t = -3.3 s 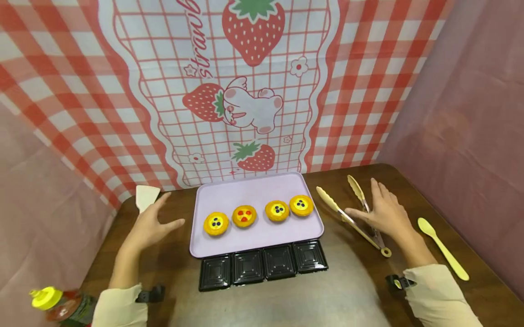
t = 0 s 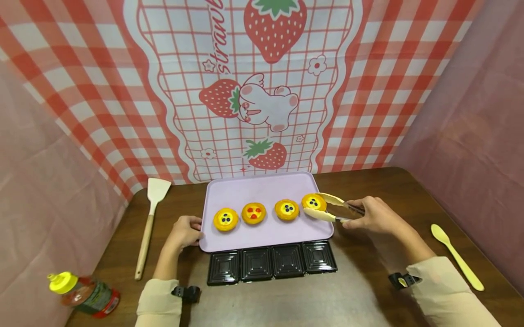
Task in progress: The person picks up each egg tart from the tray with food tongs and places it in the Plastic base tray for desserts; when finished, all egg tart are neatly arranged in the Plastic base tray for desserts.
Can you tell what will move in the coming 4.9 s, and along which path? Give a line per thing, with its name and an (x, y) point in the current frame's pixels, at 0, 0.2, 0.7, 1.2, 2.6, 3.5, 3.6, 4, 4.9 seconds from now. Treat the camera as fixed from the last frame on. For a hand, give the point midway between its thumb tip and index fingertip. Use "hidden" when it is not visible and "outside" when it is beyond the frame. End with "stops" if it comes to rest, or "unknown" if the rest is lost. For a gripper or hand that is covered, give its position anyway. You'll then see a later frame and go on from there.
cream food tongs: (347, 213) (350, 214) (360, 237) (363, 250) (350, 232) (316, 211) (316, 211) (316, 212) (322, 209)
blueberry egg tart: (314, 203) (315, 204) (319, 231) (321, 245) (320, 253) stops
right hand: (344, 215) (348, 216) (357, 238) (361, 250) (351, 232) (316, 211) (315, 212) (316, 213) (320, 211)

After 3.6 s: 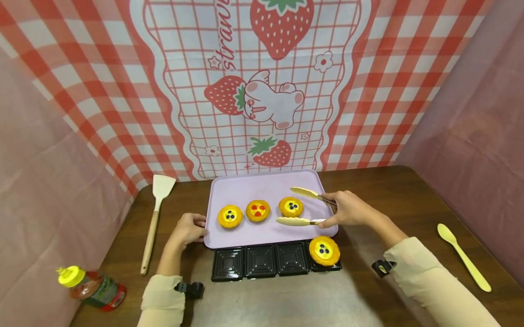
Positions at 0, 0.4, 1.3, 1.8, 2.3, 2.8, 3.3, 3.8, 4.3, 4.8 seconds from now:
cream food tongs: (321, 210) (321, 210) (327, 208) (328, 226) (330, 244) (328, 254) (328, 252) (327, 245) (313, 222) (295, 208)
blueberry egg tart: (291, 208) (291, 207) (294, 205) (290, 224) (291, 245) (292, 257) stops
right hand: (320, 210) (321, 211) (325, 210) (328, 227) (331, 245) (328, 254) (328, 252) (328, 245) (312, 220) (294, 209)

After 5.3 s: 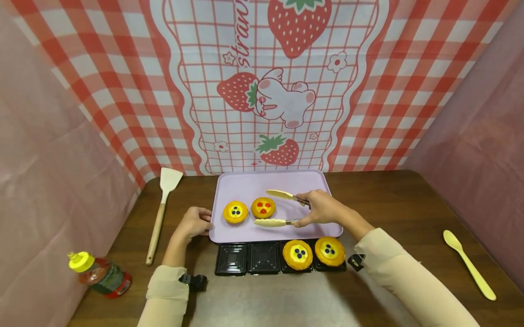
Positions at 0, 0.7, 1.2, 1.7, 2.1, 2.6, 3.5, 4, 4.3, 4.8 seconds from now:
cream food tongs: (294, 211) (295, 208) (303, 214) (303, 241) (302, 248) (299, 250) (300, 249) (293, 230) (277, 218) (263, 213)
strawberry egg tart: (263, 208) (266, 206) (270, 211) (262, 241) (262, 251) stops
right hand: (294, 211) (295, 210) (303, 216) (303, 241) (302, 249) (300, 250) (300, 248) (294, 229) (277, 218) (264, 212)

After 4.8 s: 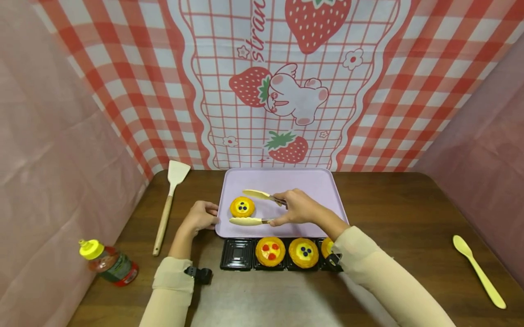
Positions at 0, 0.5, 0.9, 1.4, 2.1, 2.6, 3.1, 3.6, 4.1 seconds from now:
cream food tongs: (270, 210) (267, 208) (267, 209) (271, 219) (268, 244) (267, 246) (269, 245) (320, 214) (386, 215)
blueberry egg tart: (242, 208) (242, 208) (242, 208) (243, 220) (236, 247) stops
right hand: (271, 210) (268, 210) (268, 210) (273, 220) (269, 243) (267, 246) (271, 245) (321, 215) (380, 214)

